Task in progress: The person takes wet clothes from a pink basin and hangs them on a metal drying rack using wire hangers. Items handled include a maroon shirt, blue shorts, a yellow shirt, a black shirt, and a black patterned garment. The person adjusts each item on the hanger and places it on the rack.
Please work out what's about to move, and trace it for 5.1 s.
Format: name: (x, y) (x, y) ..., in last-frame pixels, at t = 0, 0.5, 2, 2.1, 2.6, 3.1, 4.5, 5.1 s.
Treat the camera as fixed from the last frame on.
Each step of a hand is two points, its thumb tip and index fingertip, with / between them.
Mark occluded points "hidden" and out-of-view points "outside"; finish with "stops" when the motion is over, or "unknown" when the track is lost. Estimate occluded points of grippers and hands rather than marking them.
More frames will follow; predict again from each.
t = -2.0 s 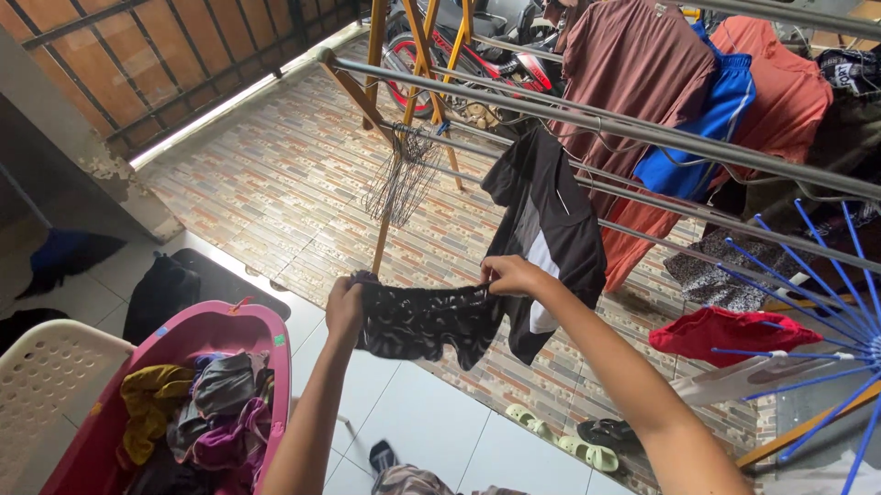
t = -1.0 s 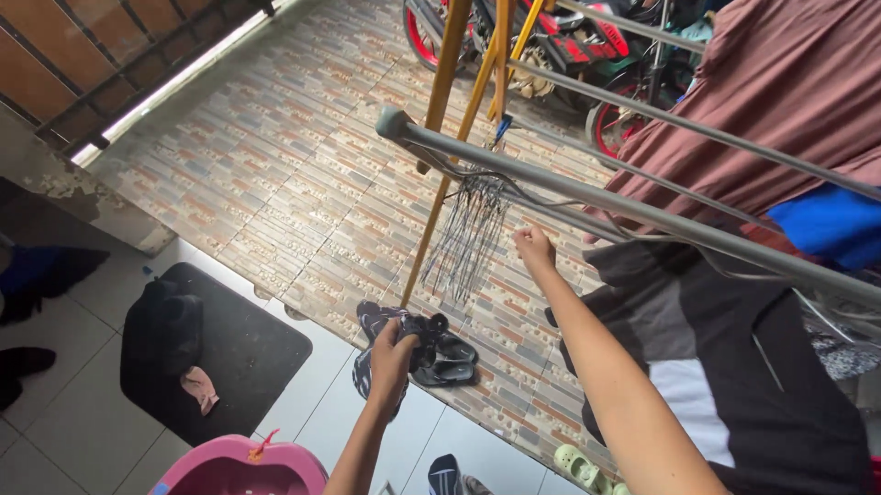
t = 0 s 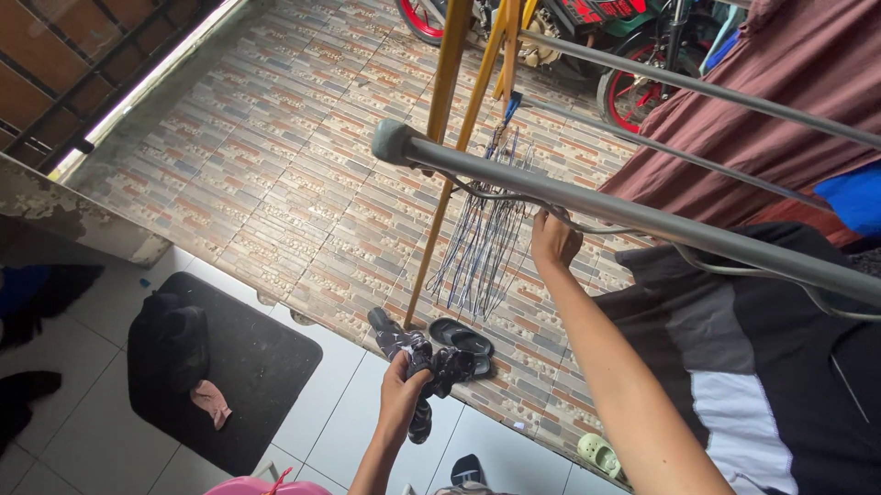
black feather-patterned shorts: (424, 371) (439, 378) outside outside outside outside (670, 251) (670, 251)
thin wire hanger: (534, 241) (594, 266) outside outside outside outside hidden hidden
left hand: (427, 376)/(421, 372) (443, 385)/(436, 380) outside outside outside outside outside outside
right hand: (543, 210)/(546, 218) (596, 234)/(594, 240) outside outside outside outside outside outside

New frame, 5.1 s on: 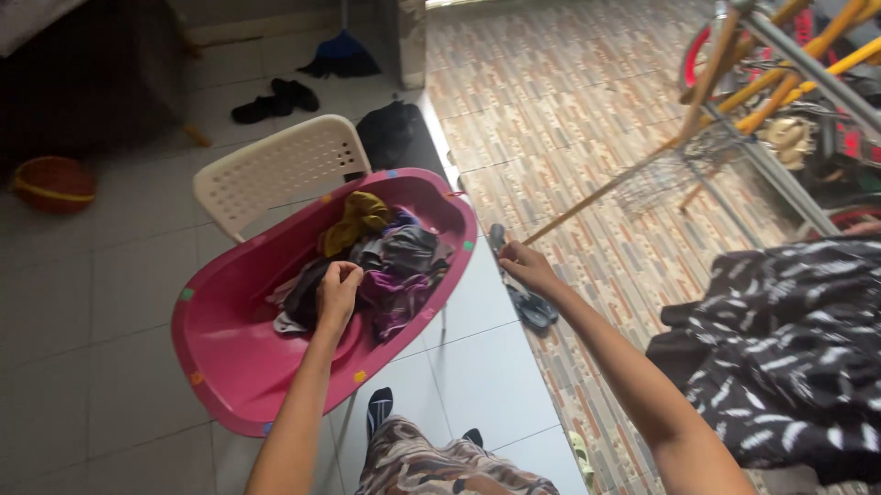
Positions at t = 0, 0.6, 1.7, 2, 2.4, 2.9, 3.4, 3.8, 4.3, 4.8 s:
plain black underwear: (308, 292) (308, 292) (350, 221) (352, 173) (390, 158) (404, 145) (423, 182) (481, 260) outside outside
red garment with elastic waistband: hidden hidden (332, 273) (332, 273) (346, 284) (314, 242) (350, 269) stops
left hand: (360, 271)/(357, 270) (304, 298)/(303, 301) (305, 311)/(303, 312) (314, 290)/(304, 284) (331, 289)/(323, 290) (328, 200)/(326, 201) (384, 192)/(396, 198) (462, 220)/(471, 205) (717, 470)/(718, 465) outside
right hand: (500, 262)/(501, 257) (387, 274)/(387, 267) (356, 209)/(355, 201) (364, 160)/(365, 152) (391, 138)/(399, 129) (401, 119)/(413, 115) (430, 155)/(439, 145) (507, 273)/(518, 273) outside/(686, 464) outside

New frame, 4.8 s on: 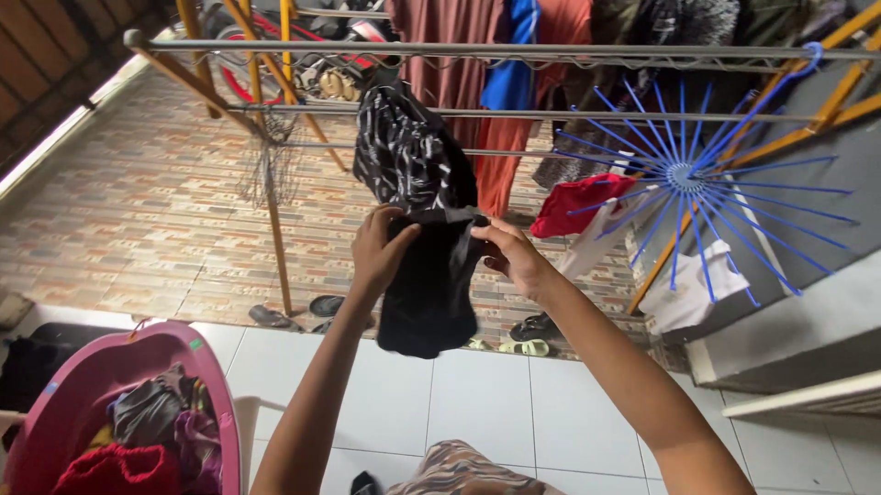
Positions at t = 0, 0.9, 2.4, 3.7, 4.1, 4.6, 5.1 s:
plain black underwear: (429, 282) (428, 247) (464, 220) (525, 281) (660, 299) (823, 337) (861, 292)
left hand: (420, 226)/(402, 214) (458, 181)/(468, 177) (439, 160)/(439, 162) (492, 226)/(494, 226) (628, 240)/(627, 236) (792, 259)/(789, 255) outside
right hand: (471, 232)/(467, 230) (441, 242)/(449, 234) (524, 202)/(524, 204) (573, 267)/(578, 272) (721, 301)/(720, 306) outside outside

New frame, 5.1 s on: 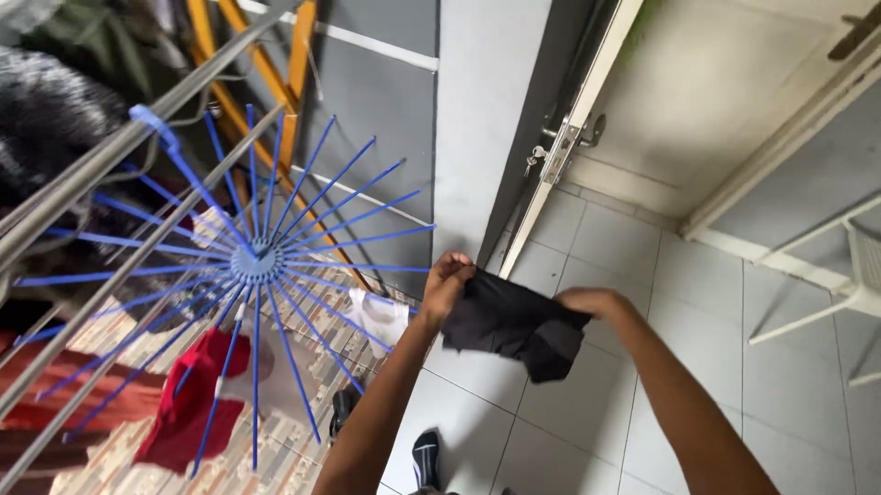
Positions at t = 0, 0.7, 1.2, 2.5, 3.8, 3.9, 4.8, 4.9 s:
plain black underwear: (512, 325) (506, 229) (450, 218) (423, 247) (464, 353) (464, 353) hidden hidden
left hand: (475, 270)/(471, 264) (456, 209)/(452, 206) (398, 214)/(395, 211) (369, 236)/(363, 235) outside outside unknown
right hand: (550, 308)/(554, 309) (544, 191)/(544, 200) (477, 186)/(477, 198) (462, 227)/(470, 222) outside outside outside unknown

